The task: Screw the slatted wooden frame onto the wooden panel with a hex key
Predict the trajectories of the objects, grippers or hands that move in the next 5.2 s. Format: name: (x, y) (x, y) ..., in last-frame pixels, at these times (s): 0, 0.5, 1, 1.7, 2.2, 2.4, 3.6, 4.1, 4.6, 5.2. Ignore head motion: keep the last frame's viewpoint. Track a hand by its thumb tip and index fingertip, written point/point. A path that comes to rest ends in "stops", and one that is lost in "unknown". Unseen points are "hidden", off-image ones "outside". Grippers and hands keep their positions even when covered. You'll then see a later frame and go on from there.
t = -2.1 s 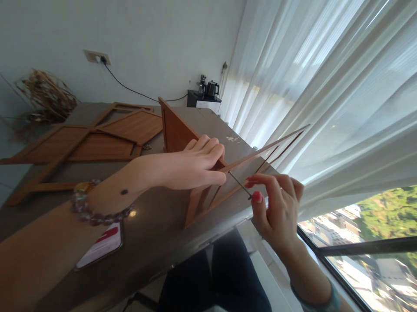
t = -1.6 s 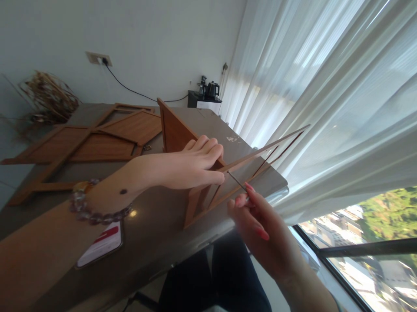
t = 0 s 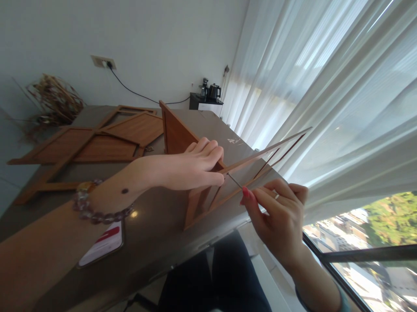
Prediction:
right hand: (245, 191)/(249, 212) (243, 189)/(230, 215) (240, 192)/(238, 218) (265, 189)/(230, 195) (245, 193)/(246, 193) (247, 190)/(250, 210) (239, 183)/(216, 202) (241, 195)/(245, 206) (241, 183)/(242, 212) (241, 196)/(238, 195)

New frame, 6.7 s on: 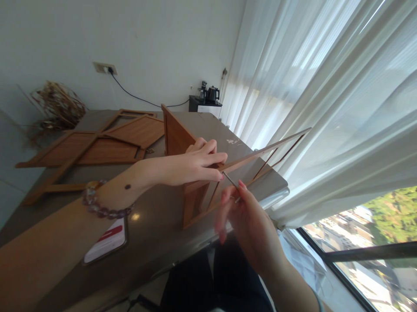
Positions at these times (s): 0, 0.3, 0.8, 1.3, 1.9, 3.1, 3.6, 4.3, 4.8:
metal hex key: (233, 182) (233, 182) (228, 178) (233, 180) (233, 182) (233, 183) (233, 182) (231, 182) (248, 194)
right hand: (240, 181)/(221, 204) (237, 190)/(234, 180) (238, 198)/(233, 188) (254, 179)/(243, 184) (233, 189)/(232, 192) (241, 188)/(229, 190) (247, 181)/(236, 201) (240, 185)/(240, 204) (259, 186)/(245, 177)

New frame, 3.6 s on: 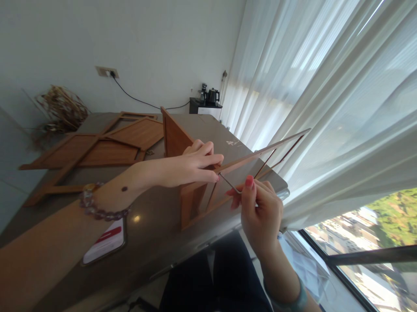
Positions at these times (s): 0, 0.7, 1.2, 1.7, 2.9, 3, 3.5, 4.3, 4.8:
metal hex key: (230, 184) (229, 184) (245, 195) (240, 194) (257, 163) (260, 164) (271, 162) hidden hidden
slatted wooden frame: (245, 175) (244, 176) (244, 175) (243, 173) (243, 168) (244, 167) (251, 169) (252, 176) (254, 173)
left hand: (222, 178)/(212, 175) (222, 178)/(211, 175) (222, 178)/(213, 176) (220, 179)/(214, 174) (219, 183)/(211, 176) (220, 183)/(211, 176) (218, 182)/(211, 174) (218, 182)/(210, 172) (214, 183)/(207, 172)
right hand: (244, 182)/(233, 202) (237, 186)/(238, 205) (256, 188)/(242, 178) (250, 185)/(233, 183) (278, 135)/(265, 148) (272, 136)/(257, 142) (277, 158)/(262, 149) (219, 172)/(225, 168) (221, 177)/(223, 168)

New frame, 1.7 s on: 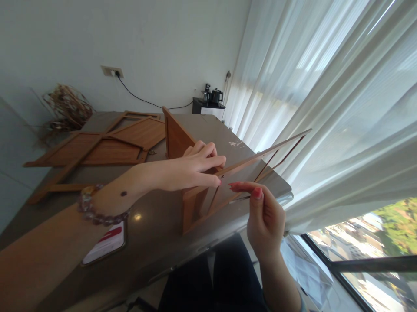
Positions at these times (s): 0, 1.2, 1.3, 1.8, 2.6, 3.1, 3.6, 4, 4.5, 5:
metal hex key: (242, 198) (261, 167) (264, 168) (275, 165) hidden hidden hidden (257, 185) (241, 190) (232, 184)
slatted wooden frame: (246, 177) (247, 172) (248, 171) (255, 173) (255, 179) (257, 177) (256, 177) (254, 175) (252, 175) (251, 173)
right hand: (253, 190)/(236, 187) (284, 138)/(270, 152) (277, 139)/(261, 145) (281, 162)/(266, 152) (221, 175)/(227, 171) (224, 180)/(226, 170) (223, 180)/(225, 169) (258, 184)/(265, 179) (243, 192)/(244, 189) (235, 184)/(233, 185)

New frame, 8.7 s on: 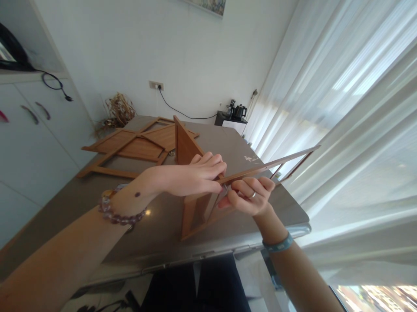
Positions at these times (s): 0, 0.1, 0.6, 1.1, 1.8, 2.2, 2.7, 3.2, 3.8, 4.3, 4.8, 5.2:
metal hex key: (226, 190) (226, 190) (224, 194) (228, 187) (235, 175) (237, 181) (227, 188) (226, 189) (227, 190) (220, 193) (225, 186) (240, 181)
right hand: (214, 196)/(231, 196) (215, 197)/(234, 195) (231, 192)/(231, 197) (224, 185)/(229, 194) (228, 181)/(234, 198) (230, 184)/(249, 172) (226, 189)/(234, 206) (226, 189)/(232, 203) (222, 193)/(230, 204) (217, 201)/(219, 192) (223, 185)/(234, 196) (234, 180)/(240, 181)

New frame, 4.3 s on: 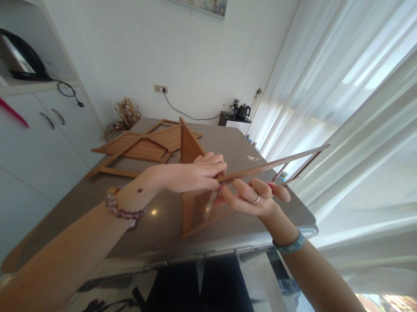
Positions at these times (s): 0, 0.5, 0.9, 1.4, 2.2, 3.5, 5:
metal hex key: (220, 192) (223, 184) (238, 179) (225, 188) (224, 190) hidden hidden
slatted wooden frame: (250, 185) (250, 186) (250, 186) (251, 186) (252, 187) (257, 191) (262, 191)
left hand: (224, 186)/(212, 181) (225, 184)/(212, 181) (223, 187)/(213, 182) (222, 187)/(214, 182) (222, 187)/(215, 182) (220, 190)/(214, 182) (219, 189)/(219, 174)
right hand: (216, 200)/(219, 191) (221, 183)/(232, 194) (231, 178)/(238, 179) (226, 191)/(229, 204) (225, 198)/(221, 208) (210, 137)/(206, 137) (199, 150)/(201, 157)

